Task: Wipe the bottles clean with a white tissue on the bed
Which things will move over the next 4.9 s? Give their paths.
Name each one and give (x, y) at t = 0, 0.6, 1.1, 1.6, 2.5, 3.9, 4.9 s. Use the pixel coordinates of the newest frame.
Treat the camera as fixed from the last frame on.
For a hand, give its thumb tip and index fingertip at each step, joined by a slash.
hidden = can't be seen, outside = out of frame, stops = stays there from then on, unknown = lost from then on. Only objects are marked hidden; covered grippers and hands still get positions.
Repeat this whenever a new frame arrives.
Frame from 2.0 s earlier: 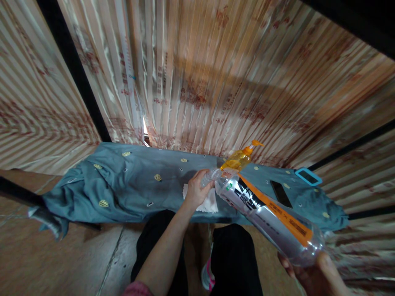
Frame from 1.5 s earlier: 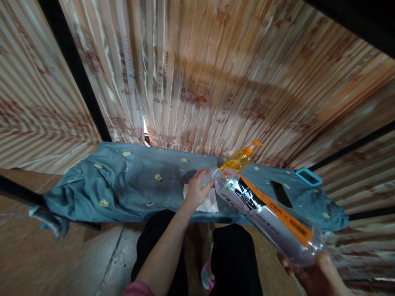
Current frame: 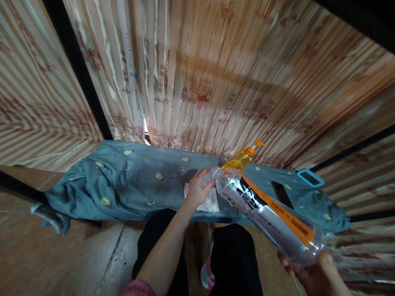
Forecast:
large clear bottle with silver and orange label: (270, 216) (269, 216) (258, 213) (250, 211) (242, 215) (190, 224) (205, 231)
white bottle cap: hidden hidden hidden hidden hidden (230, 200) (231, 224)
left hand: (213, 180)/(212, 171) (213, 180)/(212, 171) (212, 180)/(212, 171) (213, 180)/(209, 169) (210, 190)/(198, 171) (204, 239)/(189, 220) (206, 250)/(198, 221)

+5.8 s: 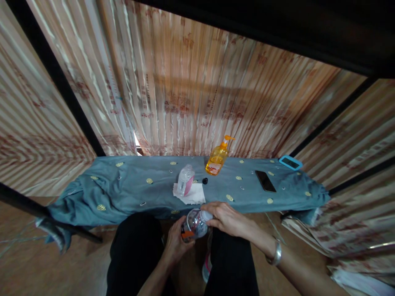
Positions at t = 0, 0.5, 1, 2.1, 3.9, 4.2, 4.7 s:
large clear bottle with silver and orange label: (194, 225) (194, 226) (194, 226) (190, 226) (145, 164) (144, 164) (149, 163)
white bottle cap: (206, 216) (206, 215) (205, 216) (199, 216) (142, 149) (140, 149) (143, 147)
left hand: (190, 240)/(187, 218) (189, 241)/(187, 219) (190, 242)/(187, 218) (188, 241)/(182, 220) (154, 171)/(145, 167) (154, 171)/(143, 165) (154, 177)/(133, 164)
right hand: (207, 224)/(200, 214) (201, 221)/(208, 216) (202, 222)/(206, 216) (197, 218)/(199, 212) (199, 233)/(197, 233) (199, 227)/(197, 227) (208, 197)/(207, 194)

